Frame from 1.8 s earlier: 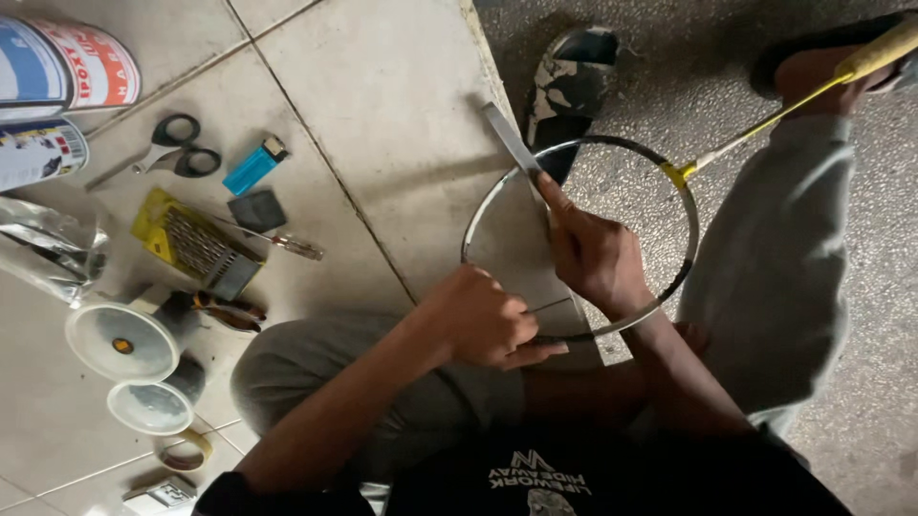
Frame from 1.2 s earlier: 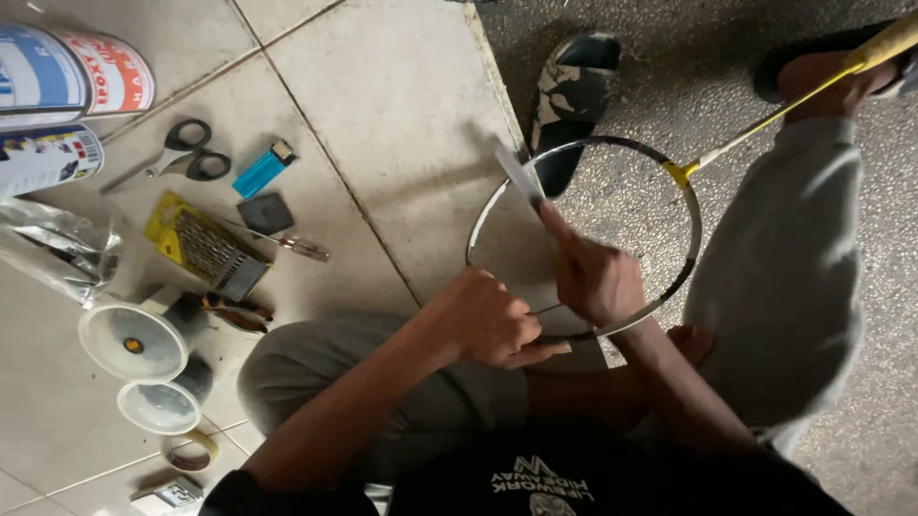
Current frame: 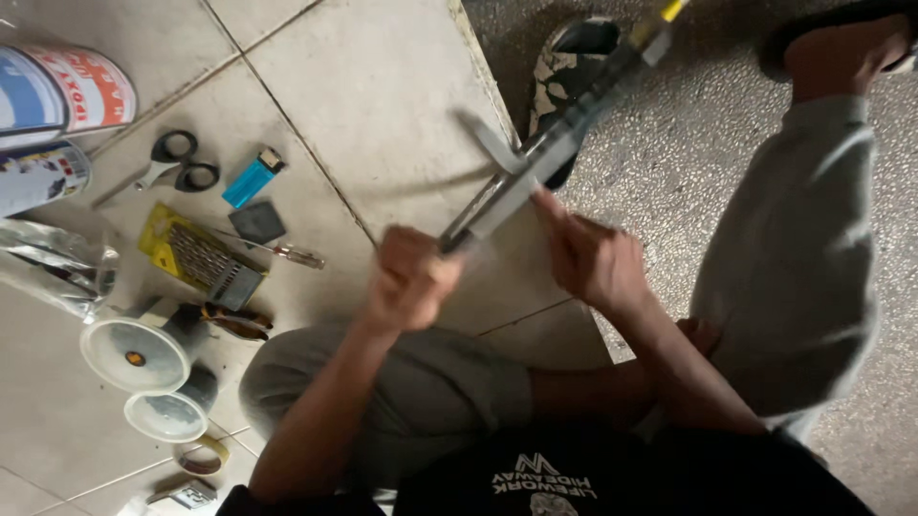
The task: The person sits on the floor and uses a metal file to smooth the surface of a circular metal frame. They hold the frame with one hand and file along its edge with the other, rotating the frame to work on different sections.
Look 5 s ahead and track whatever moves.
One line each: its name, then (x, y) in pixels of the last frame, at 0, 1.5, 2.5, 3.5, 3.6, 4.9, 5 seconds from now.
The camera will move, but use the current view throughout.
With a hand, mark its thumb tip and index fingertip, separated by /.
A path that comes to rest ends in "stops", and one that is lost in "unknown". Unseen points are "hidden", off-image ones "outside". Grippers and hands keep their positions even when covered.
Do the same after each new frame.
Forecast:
unstrung badminton racket with yellow shaft: (653, 32) (629, 18) (893, 239) outside outside outside outside
flat metal file: (499, 151) (510, 187) hidden hidden hidden outside outside
left hand: (450, 270)/(437, 302) (394, 206)/(393, 262) (569, 373)/(514, 384) outside outside outside outside
right hand: (560, 233)/(546, 231) (563, 245)/(540, 213) outside outside outside outside outside

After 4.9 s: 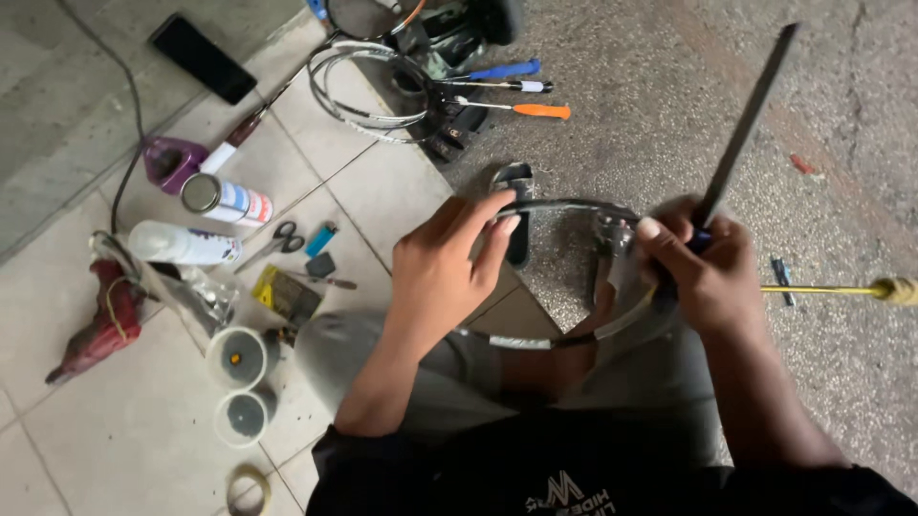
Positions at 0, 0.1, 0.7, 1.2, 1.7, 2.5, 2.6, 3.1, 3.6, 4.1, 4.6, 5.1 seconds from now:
unstrung badminton racket with yellow shaft: (643, 294) (647, 290) (644, 240) (628, 242) (613, 238) (616, 240) (614, 242) (607, 232) (599, 231) (593, 231) (594, 232) (588, 226)
flat metal file: (743, 132) (758, 124) (728, 153) (546, 279) (630, 258) (602, 313) (570, 322) (605, 295) (579, 352) (613, 336) (568, 299) (542, 317)
left hand: (514, 218)/(514, 197) (521, 216)/(520, 194) (530, 239)/(522, 231) (514, 249)/(510, 251) (519, 274)/(509, 269) (521, 293)/(512, 289) (520, 296)/(512, 293) (522, 308)/(513, 298) (527, 318)/(514, 334) (532, 328)/(517, 333) (545, 335)/(520, 352) (533, 328)/(520, 331)
right hand: (637, 221)/(673, 243) (641, 215)/(675, 239) (669, 223)/(658, 243) (562, 335)/(586, 343) (625, 328)/(626, 346) (618, 377)/(624, 392) (595, 379)/(610, 383) (616, 367)/(627, 385) (602, 406)/(622, 402) (631, 401)/(637, 400) (594, 362)/(607, 373) (569, 374)/(592, 381)

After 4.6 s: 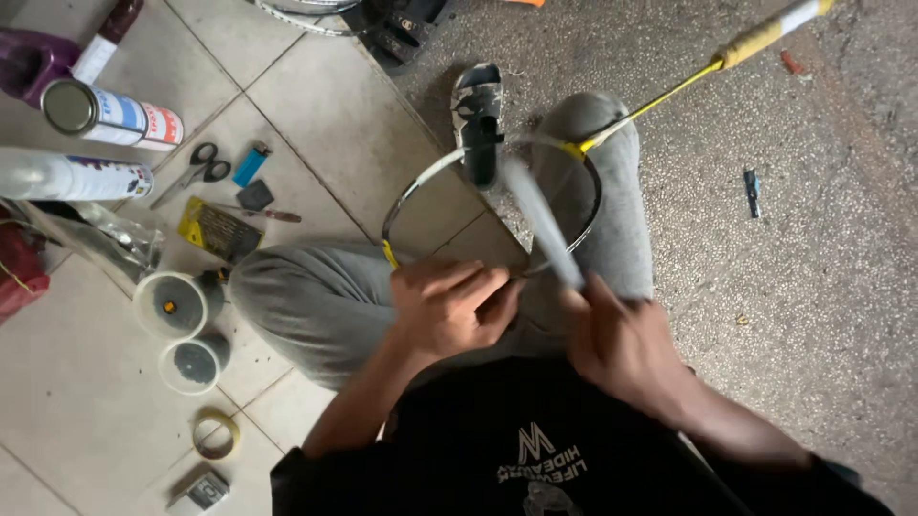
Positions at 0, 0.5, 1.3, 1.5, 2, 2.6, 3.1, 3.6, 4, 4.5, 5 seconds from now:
flat metal file: (544, 226) (515, 247) (515, 214) (596, 265) (504, 221) (536, 286) (585, 256) (515, 230) (545, 304) (562, 251) (527, 290)
left hand: (519, 274)/(490, 294) (505, 267)/(490, 271) (507, 270)/(494, 270) (503, 268)/(487, 272) (493, 261)/(484, 261) (490, 266)/(482, 267) (505, 276)/(490, 282) (510, 282)/(496, 283) (503, 285)/(488, 280) stops
right hand: (570, 296)/(583, 306) (542, 308)/(566, 314) (548, 290)/(563, 297) (596, 334)/(594, 341) (530, 292)/(551, 292) (561, 337)/(579, 337) (589, 327)/(597, 334) (540, 301)/(561, 310) (567, 355)/(587, 361) (563, 324)/(583, 335) (550, 344)/(573, 354)

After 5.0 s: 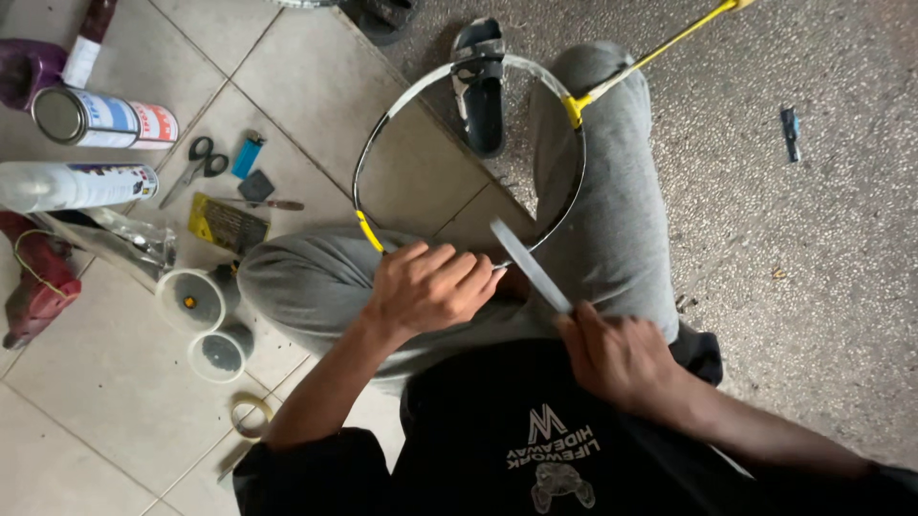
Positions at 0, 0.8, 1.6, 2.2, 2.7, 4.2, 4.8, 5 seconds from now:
unstrung badminton racket with yellow shaft: (575, 106) (575, 108) (580, 109) (583, 106) (577, 114) outside (516, 39) (523, 39)
flat metal file: (532, 268) (526, 271) (512, 230) (510, 217) (613, 88) (705, 53) (630, 93) (636, 86)
left hand: (496, 275)/(480, 269) (494, 267)/(477, 269) (495, 264)/(481, 266) (494, 261)/(479, 266) (481, 259)/(466, 257) (103, 466)/outside (151, 473)/outside (155, 466)/outside
right hand: (558, 323)/(585, 331) (554, 325)/(577, 329) (544, 300)/(567, 301) (539, 293)/(561, 299) (566, 185)/(599, 205) (544, 122)/(577, 145) (529, 114)/(564, 145) (530, 112)/(563, 146)

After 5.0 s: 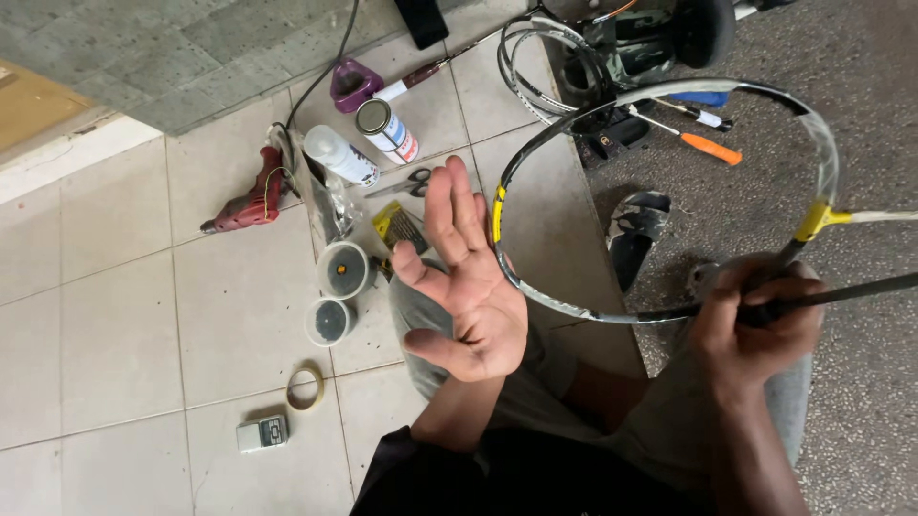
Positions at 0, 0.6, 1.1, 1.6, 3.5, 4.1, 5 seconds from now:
unstrung badminton racket with yellow shaft: (819, 218) (794, 233) (803, 264) (769, 267) (631, 226) (711, 258) (692, 256)
flat metal file: (849, 292) (851, 293) (872, 307) (778, 271) hidden (715, 157) (615, 197)
left hand: (408, 343)/(402, 248) (452, 287)/(448, 206) (543, 217)/(532, 177) (583, 278)/(585, 252) (477, 198)/(479, 201) (572, 184)/(572, 181) (588, 199)/(593, 188)
right hand: (739, 269)/(757, 306) (722, 276)/(733, 307) (713, 298)/(729, 331) (677, 283)/(703, 310) (323, 321)/(328, 322) (677, 203)/(698, 215) (628, 248)/(623, 214)

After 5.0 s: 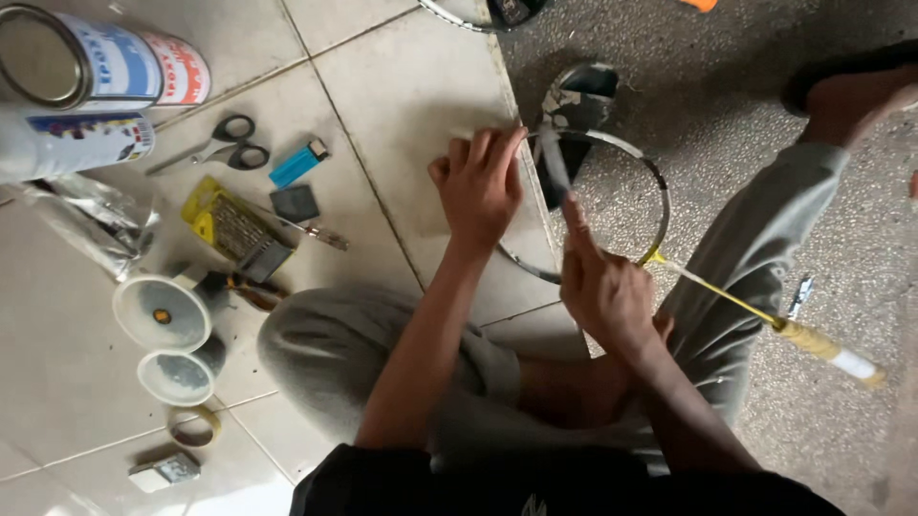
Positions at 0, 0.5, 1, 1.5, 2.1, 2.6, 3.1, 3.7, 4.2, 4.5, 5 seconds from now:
unstrung badminton racket with yellow shaft: (654, 257) (652, 254) (652, 253) (654, 254) (655, 254) (658, 255) (659, 256) (657, 256) (653, 259) (655, 260) (716, 377)
flat metal file: (556, 165) (542, 72) (538, 121) (546, 103) (547, 105) (545, 148) (553, 110) (551, 111) (537, 145) (544, 129) (683, 328)
left hand: (513, 150)/(522, 133) (509, 151)/(518, 136) (509, 152)/(523, 131) (510, 150)/(522, 133) (516, 151)/(525, 134) (518, 148)/(526, 129) (515, 150)/(526, 132) (516, 151)/(526, 131) (518, 147)/(520, 128) (522, 149)/(521, 134) (579, 276)/(583, 269)
right hand: (574, 250)/(569, 196) (555, 165)/(548, 113) (551, 204)/(546, 156) (553, 189)/(549, 142) (553, 195)/(548, 147) (553, 219)/(548, 171) (555, 200)/(553, 155) (554, 200)/(548, 155) (551, 214)/(545, 171) (555, 204)/(547, 159) (665, 429)/(696, 384)

